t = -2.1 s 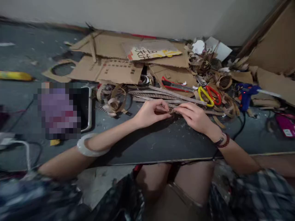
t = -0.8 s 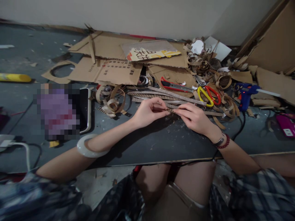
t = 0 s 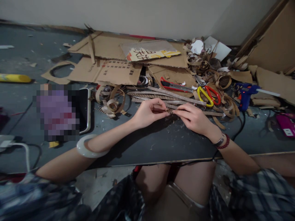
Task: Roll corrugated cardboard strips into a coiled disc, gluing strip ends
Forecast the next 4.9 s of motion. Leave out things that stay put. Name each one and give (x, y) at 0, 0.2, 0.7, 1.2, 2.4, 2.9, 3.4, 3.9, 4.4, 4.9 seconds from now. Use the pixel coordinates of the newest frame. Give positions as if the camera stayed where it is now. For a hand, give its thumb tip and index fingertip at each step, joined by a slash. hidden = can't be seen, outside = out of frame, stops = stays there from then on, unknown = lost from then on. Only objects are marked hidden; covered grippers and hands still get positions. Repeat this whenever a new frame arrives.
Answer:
coiled corrugated cardboard disc: (170, 112) (170, 112) (170, 112) (170, 112) (171, 113) (172, 118) stops
left hand: (170, 115)/(164, 110) (170, 115)/(164, 111) (170, 116)/(165, 111) (170, 116)/(165, 111) (172, 118)/(167, 111) (172, 123)/(169, 114) (173, 124)/(170, 115) (173, 124)/(170, 117) (172, 122)/(169, 115) (173, 125)/(169, 118)
right hand: (180, 115)/(172, 113) (181, 115)/(172, 113) (181, 115)/(172, 114) (181, 115)/(171, 115) (181, 114)/(173, 111) (176, 119)/(173, 115) (176, 120)/(174, 120) (176, 120)/(174, 123) (177, 119)/(173, 117) (176, 119)/(175, 121)

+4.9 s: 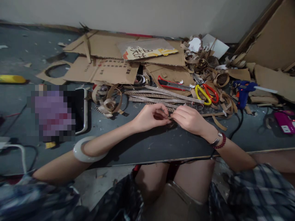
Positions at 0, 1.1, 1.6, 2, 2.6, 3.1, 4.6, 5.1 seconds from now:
coiled corrugated cardboard disc: (170, 118) (172, 118) (171, 117) (173, 118) (171, 113) (166, 108) (169, 111) (169, 110)
left hand: (171, 123)/(167, 117) (167, 122)/(168, 123) (164, 122)/(167, 122) (164, 127)/(166, 127) (171, 117)/(170, 107) (167, 109)/(164, 104) (171, 115)/(168, 110) (171, 111)/(168, 108)
right hand: (174, 118)/(173, 119) (172, 120)/(174, 120) (173, 119)/(174, 118) (176, 122)/(183, 123) (175, 118)/(175, 119) (176, 115)/(177, 117) (174, 117)/(177, 121) (176, 115)/(174, 117)

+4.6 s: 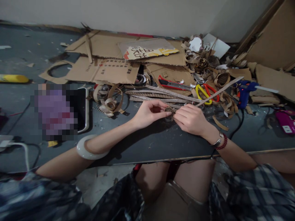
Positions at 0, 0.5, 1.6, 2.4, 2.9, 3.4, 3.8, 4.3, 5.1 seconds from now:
left hand: (172, 115)/(168, 110) (171, 111)/(168, 107) (172, 118)/(172, 115) (173, 117)/(173, 111) (174, 119)/(175, 111) (173, 119)/(175, 112) (174, 121)/(174, 112) (173, 116)/(172, 110) (174, 119)/(173, 112)
right hand: (175, 117)/(177, 120) (176, 114)/(175, 117) (174, 118)/(169, 110) (174, 117)/(172, 107) (174, 117)/(173, 109) (176, 119)/(170, 108) (175, 118)/(174, 110) (175, 116)/(173, 105) (175, 116)/(173, 109)

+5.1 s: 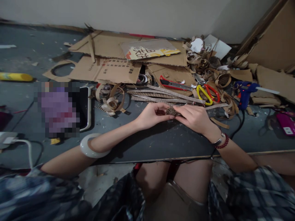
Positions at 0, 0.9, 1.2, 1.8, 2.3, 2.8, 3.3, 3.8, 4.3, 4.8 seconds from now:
coiled corrugated cardboard disc: (171, 112) (170, 111) (169, 112) (169, 113) (169, 111) (167, 107) (170, 115) (169, 116) (171, 113) (170, 113)
left hand: (175, 118)/(174, 112) (175, 117)/(171, 116) (174, 119)/(168, 119) (174, 120)/(171, 119) (174, 117)/(170, 118) (172, 112)/(168, 113) (173, 122)/(169, 122) (173, 125)/(174, 121) (174, 119)/(174, 115) (174, 119)/(175, 114)
right hand: (176, 116)/(174, 109) (177, 117)/(172, 107) (179, 113)/(171, 108) (179, 113)/(173, 111) (181, 106)/(181, 107) (179, 112)/(176, 109) (177, 118)/(172, 108) (175, 120)/(169, 111) (174, 119)/(174, 112) (176, 117)/(171, 109)

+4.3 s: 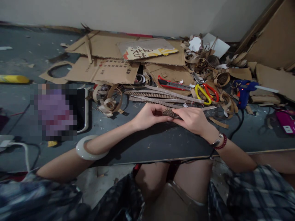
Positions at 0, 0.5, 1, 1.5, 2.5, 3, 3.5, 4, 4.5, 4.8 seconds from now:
coiled corrugated cardboard disc: (169, 114) (168, 114) (171, 110) (171, 113) (169, 112) (172, 113) (171, 115) (171, 116) stops
left hand: (172, 120)/(172, 115) (172, 120)/(173, 114) (172, 118)/(172, 114) (173, 121)/(174, 111) (172, 120)/(174, 109) (172, 121)/(174, 109) (170, 123)/(173, 111) (172, 124)/(174, 112) stops
right hand: (172, 119)/(172, 112) (174, 118)/(169, 109) (172, 117)/(172, 104) (173, 117)/(174, 111) (172, 118)/(173, 108) (175, 119)/(173, 109) (175, 122)/(172, 108) (172, 123)/(174, 113) (175, 128)/(168, 113) (172, 129)/(173, 115)

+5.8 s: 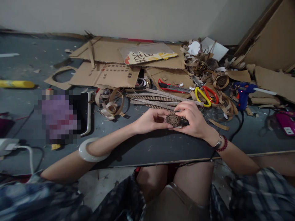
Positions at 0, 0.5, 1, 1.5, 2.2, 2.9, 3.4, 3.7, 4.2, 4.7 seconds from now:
coiled corrugated cardboard disc: (173, 120) (175, 117) (173, 119) (174, 121) (174, 120) (173, 119) (170, 113) stops
corrugated cardboard strip: (168, 95) (168, 95) (168, 95) (168, 95) (169, 95) (171, 91) (184, 97) (194, 98) (200, 101) (199, 107)
left hand: (172, 129)/(175, 119) (170, 124)/(173, 111) (170, 122)/(175, 120) (170, 124)/(174, 121) (170, 123)/(173, 120) (170, 120)/(172, 118) (168, 115)/(169, 112) stops
right hand: (172, 128)/(174, 117) (174, 129)/(174, 114) (171, 123)/(175, 119) (185, 106)/(184, 103) (187, 105)/(181, 102) (193, 97)/(188, 95) (204, 96)/(200, 92) (184, 104)/(177, 101) (179, 109)/(173, 106) (182, 111)/(175, 109)

